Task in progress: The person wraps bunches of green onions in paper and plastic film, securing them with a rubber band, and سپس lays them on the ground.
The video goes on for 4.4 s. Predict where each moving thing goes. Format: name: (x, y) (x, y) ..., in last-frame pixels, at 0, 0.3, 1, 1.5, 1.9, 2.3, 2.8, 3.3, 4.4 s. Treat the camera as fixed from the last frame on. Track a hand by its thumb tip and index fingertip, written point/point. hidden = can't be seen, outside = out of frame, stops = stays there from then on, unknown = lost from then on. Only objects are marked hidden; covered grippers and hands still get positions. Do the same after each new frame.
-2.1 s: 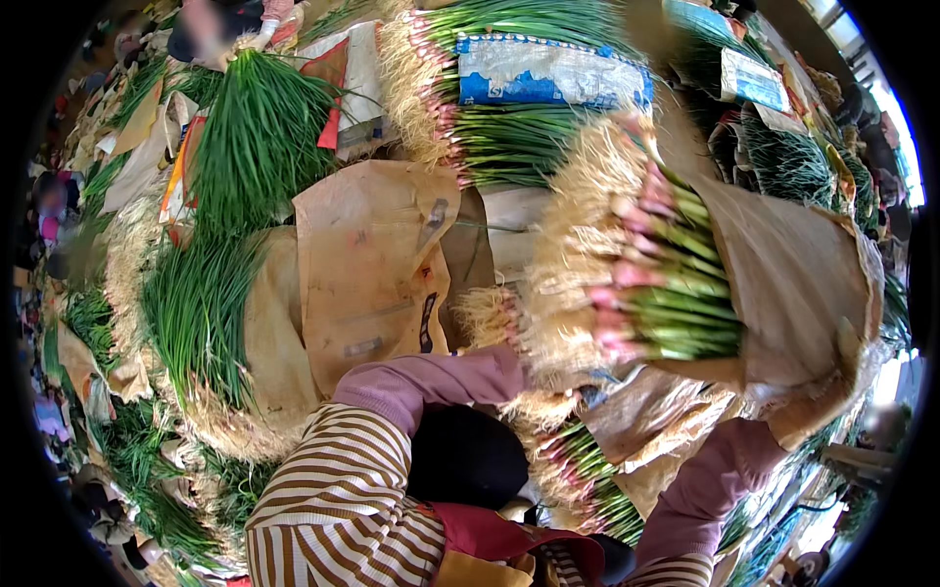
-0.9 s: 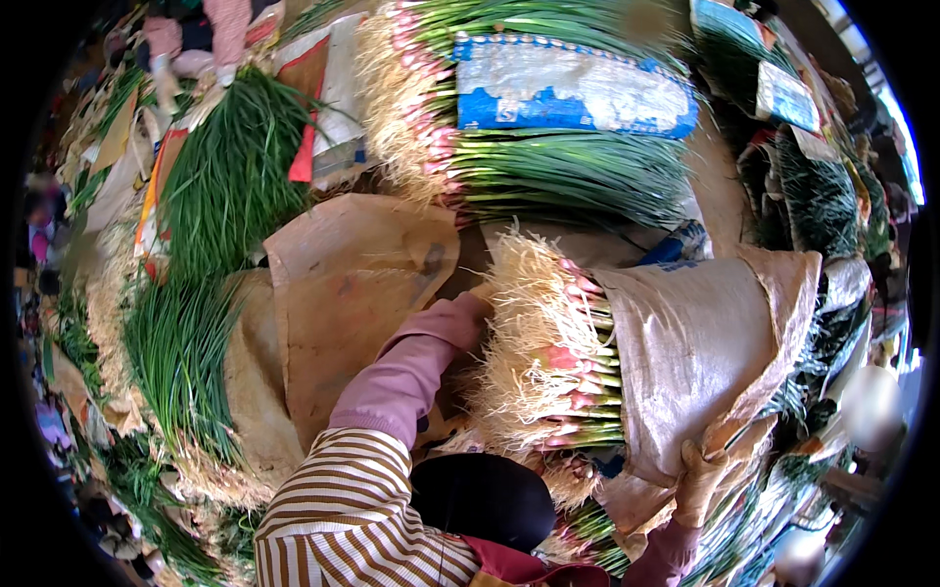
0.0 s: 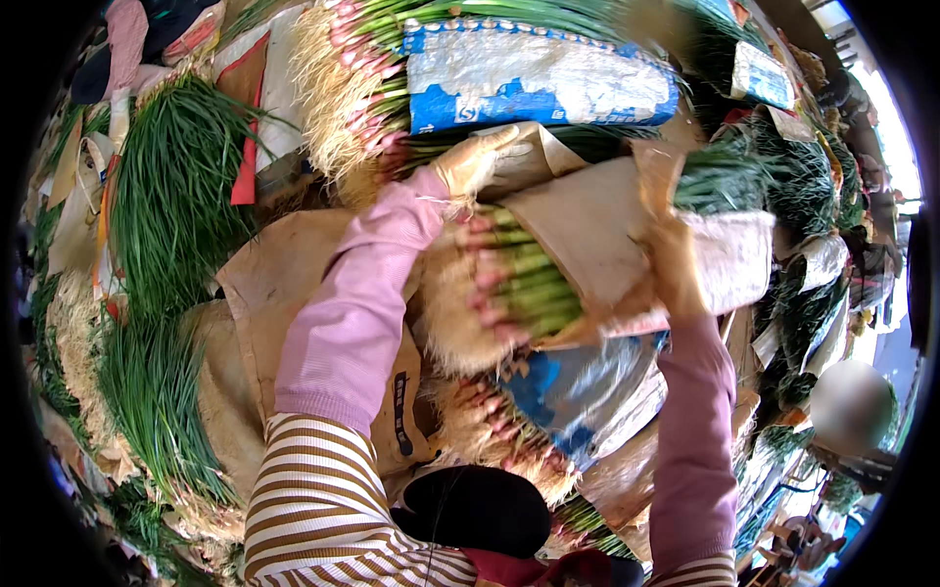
green onion bundle wrapped in beige sack: (587, 247) (582, 239) (588, 250) (594, 236) (607, 244) stops
green onion bundle wrapped in blue sack: (570, 396) (570, 396) (570, 396) (575, 373) (666, 428) (662, 399) (605, 368) (611, 368) (645, 365)
left hand: (514, 130)/(535, 135) (515, 249)/(504, 196) (614, 308)/(601, 205) (603, 300)/(616, 245) (601, 337)/(626, 310) (488, 432)/(462, 380) (500, 372)/(507, 345) (437, 279)/(432, 267) (471, 363)/(479, 361)
right hand: (641, 231)/(639, 232) (610, 215)/(606, 205) (701, 332)/(689, 350) (624, 324)/(627, 331) (698, 396)/(688, 412) (702, 345)/(693, 337) (632, 360)/(646, 345) (632, 361)/(649, 349) (681, 355)/(682, 338)

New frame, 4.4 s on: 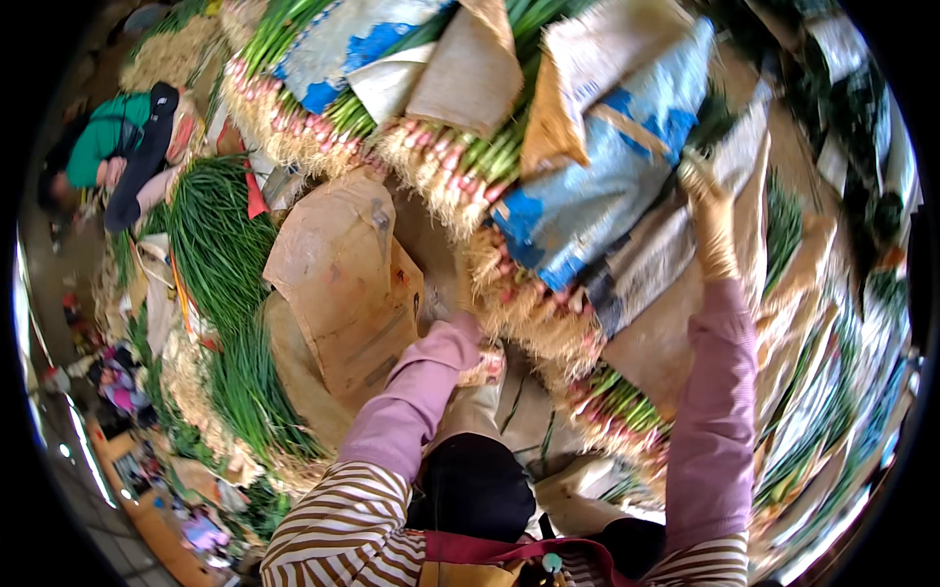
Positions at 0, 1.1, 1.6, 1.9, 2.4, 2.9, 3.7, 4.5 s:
tan sack sheet with blue label: (345, 291) (345, 291) (345, 291) (345, 291) (402, 312) (393, 315) outside outside
left hand: (468, 259)/(486, 256) (562, 314)/(579, 335) (495, 337)/(500, 331) (423, 367)/(425, 360) (407, 384)/(404, 379) (432, 395)/(429, 393) outside outside
right hand: (683, 173)/(685, 155) (592, 387)/(609, 375) (607, 460)/(606, 444) (605, 532)/(611, 525) (551, 549)/(561, 541) (566, 554)/(581, 545) outside outside

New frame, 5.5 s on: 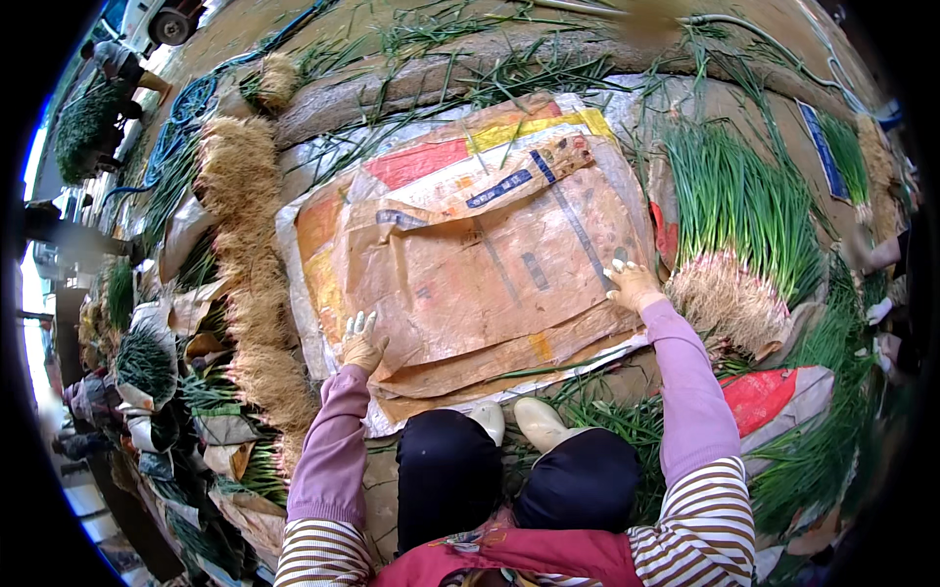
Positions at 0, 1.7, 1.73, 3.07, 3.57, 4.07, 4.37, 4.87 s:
tan sack sheet with blue label: (492, 271) (537, 261) stops
loose bunch of green onions: hidden hidden hidden hidden (791, 481) (791, 481) (791, 481) (721, 446)
left hand: (385, 341)/(370, 315) (764, 333)/(770, 318) (766, 346)/(772, 332) (773, 385)/(774, 372) (774, 481)/(782, 465) (810, 458)/(812, 446) (762, 488)/(771, 470) (696, 475)/(694, 478)
right hand: (607, 292)/(605, 269) (567, 529)/(564, 524) (567, 528)/(564, 523) (562, 582)/(566, 578) (697, 584)/(702, 577) (735, 447)/(728, 456) (746, 467)/(740, 466) (734, 447)/(726, 454)

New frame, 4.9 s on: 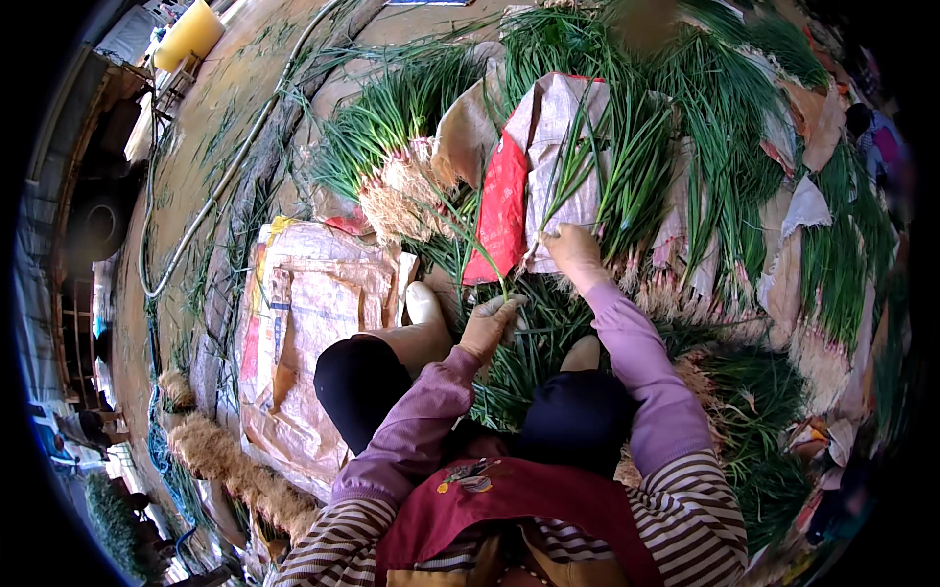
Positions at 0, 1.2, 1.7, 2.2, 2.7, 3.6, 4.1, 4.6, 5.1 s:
loose bunch of green onions: (488, 264) (508, 247) (519, 239) (529, 246) (533, 259) (549, 258) (540, 253) (539, 256) (532, 246)
left hand: (513, 301)/(525, 302) (517, 286)/(529, 289) (541, 283)/(547, 275) (558, 291)/(562, 284) (562, 314)/(558, 315) (566, 310)/(566, 312) (552, 297)/(557, 305) (545, 306)/(548, 309) (543, 293)/(548, 290)
right hand: (538, 237)/(554, 245) (600, 240)/(609, 241) (616, 231)/(621, 234) (590, 298)/(584, 300) (557, 300)/(567, 304) (571, 296)/(576, 302) (583, 280)/(577, 283) (556, 281)/(555, 286) (623, 258)/(629, 261)

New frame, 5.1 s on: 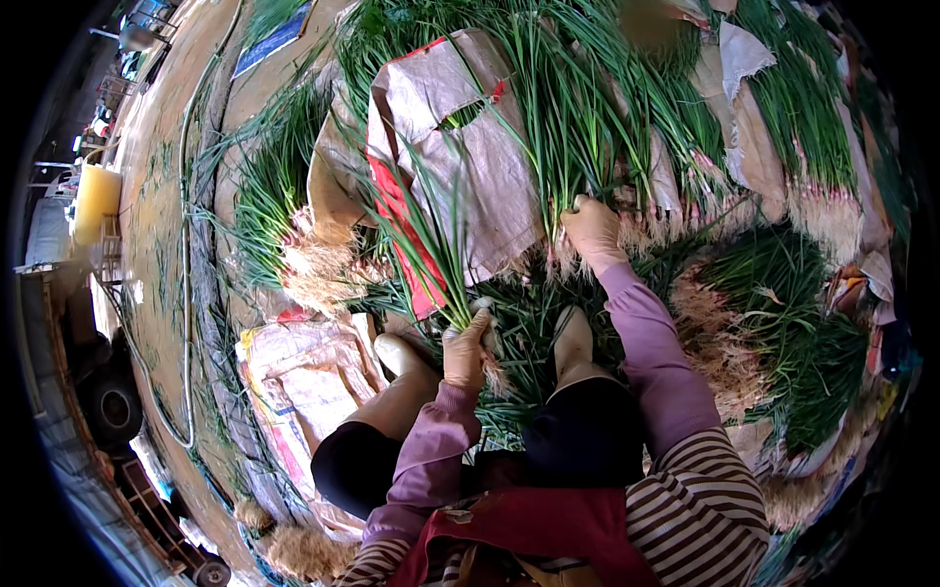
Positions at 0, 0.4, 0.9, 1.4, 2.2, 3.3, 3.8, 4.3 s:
loose bunch of green onions: (445, 271) (460, 277) (446, 274) (463, 273) (449, 274) (475, 272) (435, 272) (465, 271)
left hand: (484, 309)/(490, 300) (504, 320)/(508, 314) (489, 314)/(495, 308) (508, 319)/(513, 324) (493, 319)/(496, 316) (509, 320)/(517, 324) (482, 311)/(487, 317) (508, 313)/(511, 312)
right hand: (560, 218)/(569, 216) (521, 290)/(531, 289) (546, 225)/(555, 224) (506, 299)/(512, 303) (533, 325)/(546, 315) (529, 267)/(515, 283) (540, 316)/(551, 304) (514, 281)/(514, 286)

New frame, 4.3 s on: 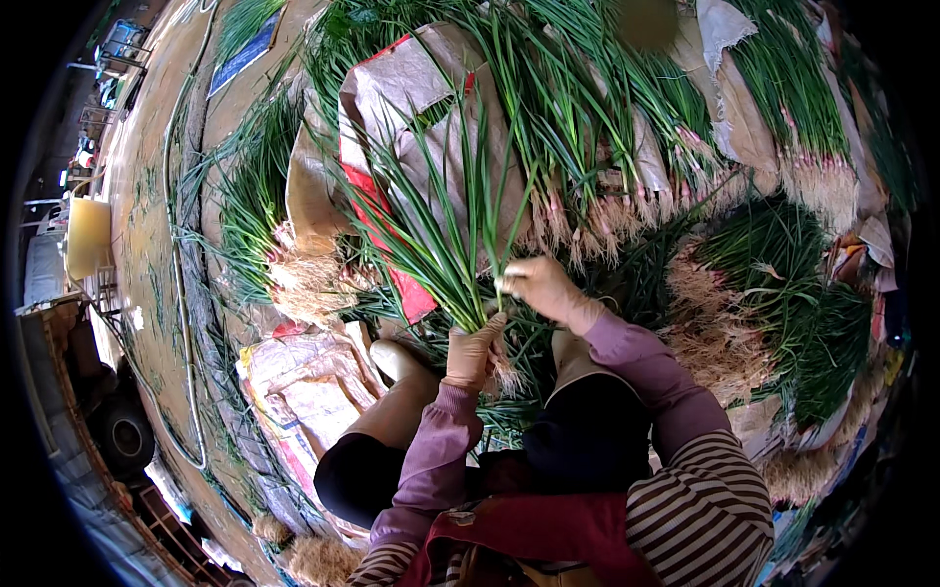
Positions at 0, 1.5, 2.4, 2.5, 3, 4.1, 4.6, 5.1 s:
loose bunch of green onions: (452, 271) (428, 267) (459, 260) (458, 261) (441, 270) (433, 264) (435, 261) (442, 259)
left hand: (500, 311)/(503, 310) (486, 307)/(482, 305) (507, 309)/(509, 317) (501, 306)/(511, 320) (493, 315)/(497, 318) (487, 306)/(484, 309) (492, 306)/(491, 308) (499, 309)/(498, 309)
right hand: (504, 278)/(505, 282) (534, 311)/(546, 301) (511, 289)/(518, 293) (525, 270)/(523, 283) (549, 325)/(552, 319) (603, 162)/(608, 159) (601, 189)/(607, 184) (597, 188)/(607, 182)

